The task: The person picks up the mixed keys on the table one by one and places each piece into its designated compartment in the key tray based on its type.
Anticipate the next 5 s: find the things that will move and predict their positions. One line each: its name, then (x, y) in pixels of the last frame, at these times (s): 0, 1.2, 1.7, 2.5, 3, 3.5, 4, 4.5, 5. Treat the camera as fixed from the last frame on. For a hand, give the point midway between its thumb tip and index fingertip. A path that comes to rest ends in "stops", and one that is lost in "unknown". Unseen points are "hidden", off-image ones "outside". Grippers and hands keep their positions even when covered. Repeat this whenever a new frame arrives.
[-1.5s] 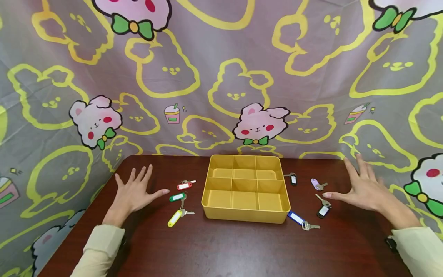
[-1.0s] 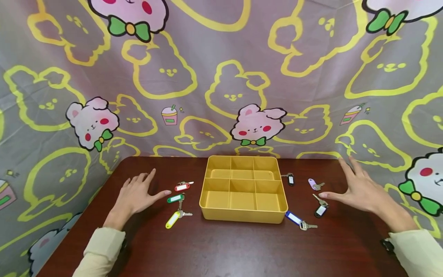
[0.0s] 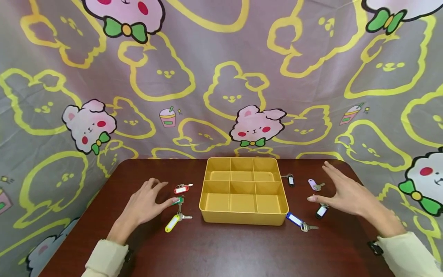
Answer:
left hand: (171, 191) (177, 203) (176, 207) (180, 214) (181, 213) (181, 216) (181, 216) (181, 216) (179, 219)
right hand: (317, 182) (294, 181) (287, 184) (279, 189) (275, 190) unknown

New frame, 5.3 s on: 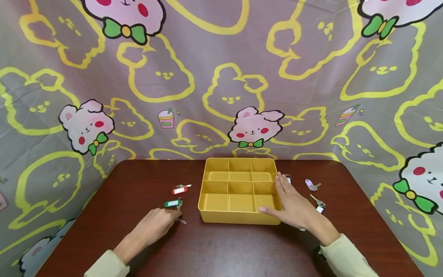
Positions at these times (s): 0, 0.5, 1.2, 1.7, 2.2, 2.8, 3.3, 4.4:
key with yellow tag: (179, 220) (177, 223) (170, 224) (170, 221) (174, 214) (179, 209) (184, 198) (193, 190)
left hand: (177, 220) (174, 220) (167, 217) (166, 213) (173, 209) (176, 204) (180, 195) (187, 184)

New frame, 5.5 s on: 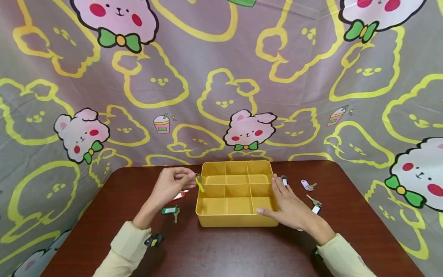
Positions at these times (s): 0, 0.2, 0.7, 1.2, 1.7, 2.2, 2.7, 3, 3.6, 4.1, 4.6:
key with yellow tag: (199, 183) (200, 181) (205, 177) (209, 173) (212, 169) (214, 167) (216, 166) (216, 165) (216, 164) (216, 165) (215, 169)
left hand: (195, 176) (196, 174) (201, 171) (204, 165) (208, 162) (212, 160) stops

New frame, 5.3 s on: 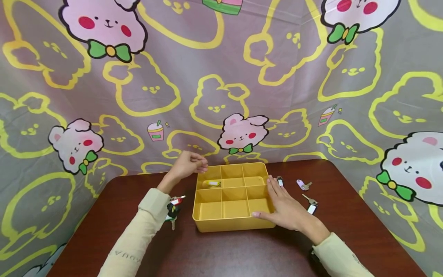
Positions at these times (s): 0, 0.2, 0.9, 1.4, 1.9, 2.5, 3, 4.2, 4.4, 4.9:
left hand: (206, 163) (206, 164) (195, 175) (191, 183) (189, 191) (186, 200) (185, 205) (176, 214) stops

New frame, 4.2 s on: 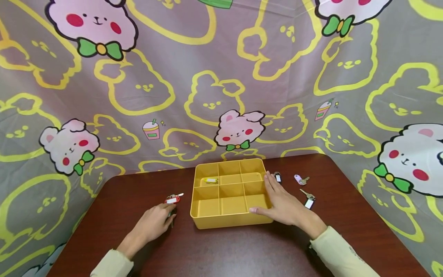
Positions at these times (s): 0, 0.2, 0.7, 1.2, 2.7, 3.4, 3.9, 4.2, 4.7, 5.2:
key with green tag: (172, 222) (172, 222) (172, 222) (171, 221) (170, 221) (169, 220) (172, 214) (174, 211) (174, 209) (174, 206)
left hand: (174, 212) (174, 212) (173, 214) (172, 217) (171, 217) (172, 215) (174, 207) (175, 204) (175, 201) (174, 198)

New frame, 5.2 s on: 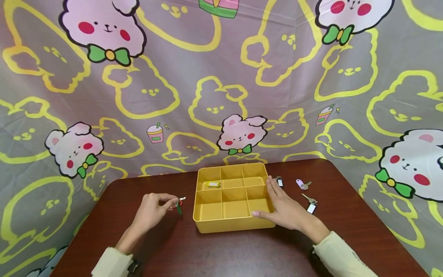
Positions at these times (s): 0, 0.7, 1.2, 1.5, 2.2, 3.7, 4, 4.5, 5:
key with green tag: (179, 207) (183, 198) (190, 193) (192, 192) (200, 187) (211, 196) (212, 198) (212, 204) (214, 211)
left hand: (177, 201) (181, 193) (187, 187) (190, 185) (197, 182) (210, 189) (211, 191) (211, 198) (208, 196)

